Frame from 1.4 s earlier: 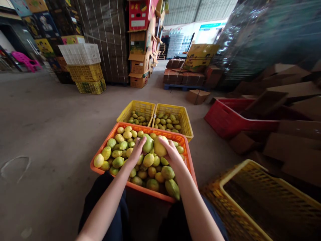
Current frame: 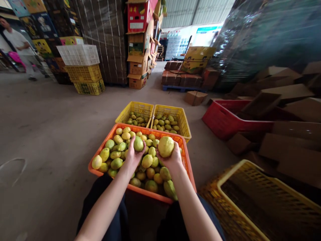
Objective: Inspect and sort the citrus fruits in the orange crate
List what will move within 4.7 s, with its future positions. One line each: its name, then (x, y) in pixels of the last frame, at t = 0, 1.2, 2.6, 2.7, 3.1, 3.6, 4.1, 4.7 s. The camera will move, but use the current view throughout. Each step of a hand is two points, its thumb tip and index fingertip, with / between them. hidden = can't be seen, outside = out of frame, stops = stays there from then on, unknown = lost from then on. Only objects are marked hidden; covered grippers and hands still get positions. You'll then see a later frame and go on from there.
large bumpy yellow citrus: (166, 146) (164, 147) (161, 149) (160, 149) (160, 148) (161, 148) (159, 147) (158, 145)
left hand: (134, 137)/(135, 136) (134, 140)/(137, 136) (134, 139)/(138, 138) (136, 141)/(139, 138) (138, 141)/(140, 138) (136, 139)/(141, 138) (136, 138)/(142, 139) (135, 137)/(140, 136)
right hand: (171, 140)/(164, 140) (169, 142)/(165, 140) (163, 144)/(161, 142) (163, 144)/(160, 142) (162, 144)/(160, 142) (163, 143)/(159, 142) (163, 141)/(160, 141) (162, 139)/(155, 139)

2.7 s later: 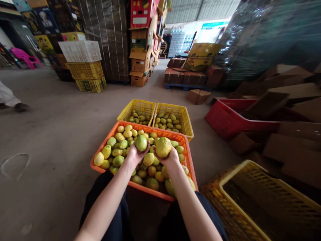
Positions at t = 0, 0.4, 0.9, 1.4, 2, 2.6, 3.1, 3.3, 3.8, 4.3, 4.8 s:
large bumpy yellow citrus: (163, 147) (163, 147) (163, 146) (162, 145) (160, 143) (163, 150) (166, 161) (166, 162) (165, 159) (166, 143) (160, 141)
green citrus: (141, 143) (143, 145) (142, 143) (142, 143) (142, 140) (139, 149) (139, 159) (139, 159) (139, 157) (137, 142) (141, 137)
left hand: (138, 139)/(141, 136) (140, 139)/(142, 136) (138, 137)/(144, 136) (139, 136)/(145, 137) (138, 135)/(142, 134) (139, 136)/(139, 141) (140, 142)/(137, 149) (140, 141)/(138, 148) (142, 140)/(136, 150) (135, 134)/(138, 132) (136, 134)/(143, 130)
right hand: (165, 142)/(163, 141) (165, 143)/(163, 140) (165, 141)/(162, 140) (166, 139)/(163, 139) (164, 137)/(158, 137) (163, 138)/(160, 139) (163, 143)/(164, 148) (163, 142)/(164, 149) (162, 144)/(161, 150) (172, 136)/(165, 133) (164, 136)/(159, 134)

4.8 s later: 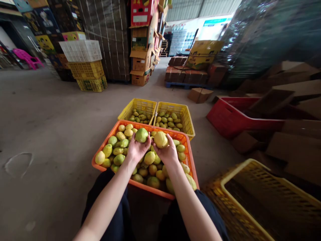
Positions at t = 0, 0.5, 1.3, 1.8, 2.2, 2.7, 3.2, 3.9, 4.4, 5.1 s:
large bumpy yellow citrus: (160, 139) (163, 138) (165, 135) (162, 134) (164, 134) (166, 135) (167, 138) (166, 138) stops
left hand: (137, 133)/(144, 129) (139, 131)/(147, 131) (155, 141)/(144, 128) (140, 131)/(142, 128) (141, 132)/(142, 126) (135, 130)/(148, 131) (144, 132)/(149, 132) (142, 132)/(145, 129) (138, 132)/(147, 131) (137, 131)/(144, 132)
right hand: (165, 135)/(159, 133) (157, 137)/(165, 134) (155, 139)/(169, 132) (169, 131)/(164, 130) (170, 128)/(164, 130) (172, 130)/(166, 131) (173, 130)/(167, 131) (171, 130)/(167, 131) (169, 133)/(165, 132) (170, 133)/(166, 131)

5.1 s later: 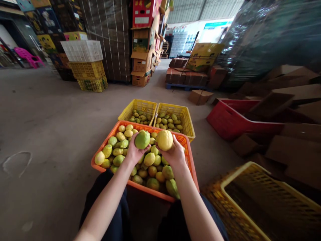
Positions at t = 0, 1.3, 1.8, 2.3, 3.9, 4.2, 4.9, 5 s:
large bumpy yellow citrus: (165, 140) (164, 150) (165, 153) (162, 145) (136, 181) (164, 124) hidden hidden
green citrus: (142, 140) (138, 145) (141, 149) (137, 141) hidden hidden hidden hidden
left hand: (137, 132)/(145, 133) (136, 134)/(139, 134) (140, 136)/(140, 139) (135, 136)/(137, 129) (131, 155)/(131, 152) (127, 157)/(128, 154) (123, 149)/(121, 148) (123, 149)/(120, 148)
right hand: (170, 134)/(166, 133) (170, 138)/(162, 138) (171, 137)/(161, 141) (169, 136)/(162, 134) (134, 168)/(135, 171) (170, 122)/(168, 124) (158, 146)/(163, 145) (158, 146)/(163, 145)

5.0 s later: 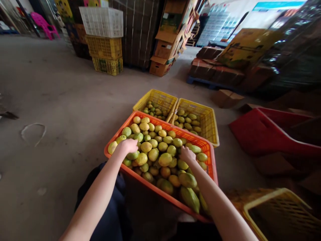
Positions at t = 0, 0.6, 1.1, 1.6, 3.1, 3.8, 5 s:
pale green oval citrus: hidden (247, 153) (206, 169) (212, 172) (207, 167) (209, 171) (199, 163)
yellow citrus: hidden hidden hidden hidden (187, 159) (184, 161) (178, 156)
left hand: (139, 144)/(137, 142) (143, 145)/(141, 143) (151, 155)/(149, 156) (148, 166)/(150, 162) (185, 139)/(189, 151) (183, 144)/(187, 148) (177, 141)/(179, 143)
right hand: (177, 148)/(185, 148) (256, 144)/(237, 140) (211, 162)/(201, 161) (216, 160)/(209, 163) (219, 158)/(207, 158) (218, 161)/(205, 159) (207, 153)/(198, 153)

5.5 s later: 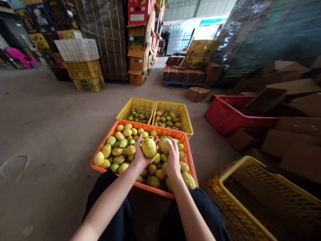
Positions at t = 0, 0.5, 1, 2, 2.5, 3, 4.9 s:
pale green oval citrus: (165, 145) (152, 139) (141, 139) (146, 143) (146, 142) hidden (152, 138)
yellow citrus: (148, 147) (146, 151) (161, 144) (159, 145) (160, 145) (159, 149) hidden
left hand: (144, 135)/(151, 137) (145, 135)/(150, 132) (136, 127)/(140, 131) (143, 132)/(148, 138) (142, 129)/(149, 134) unknown
right hand: (167, 140)/(166, 138) (139, 159)/(145, 141) (155, 146)/(163, 134) (158, 151)/(159, 138) (155, 148)/(161, 138) (159, 141)/(158, 143) unknown

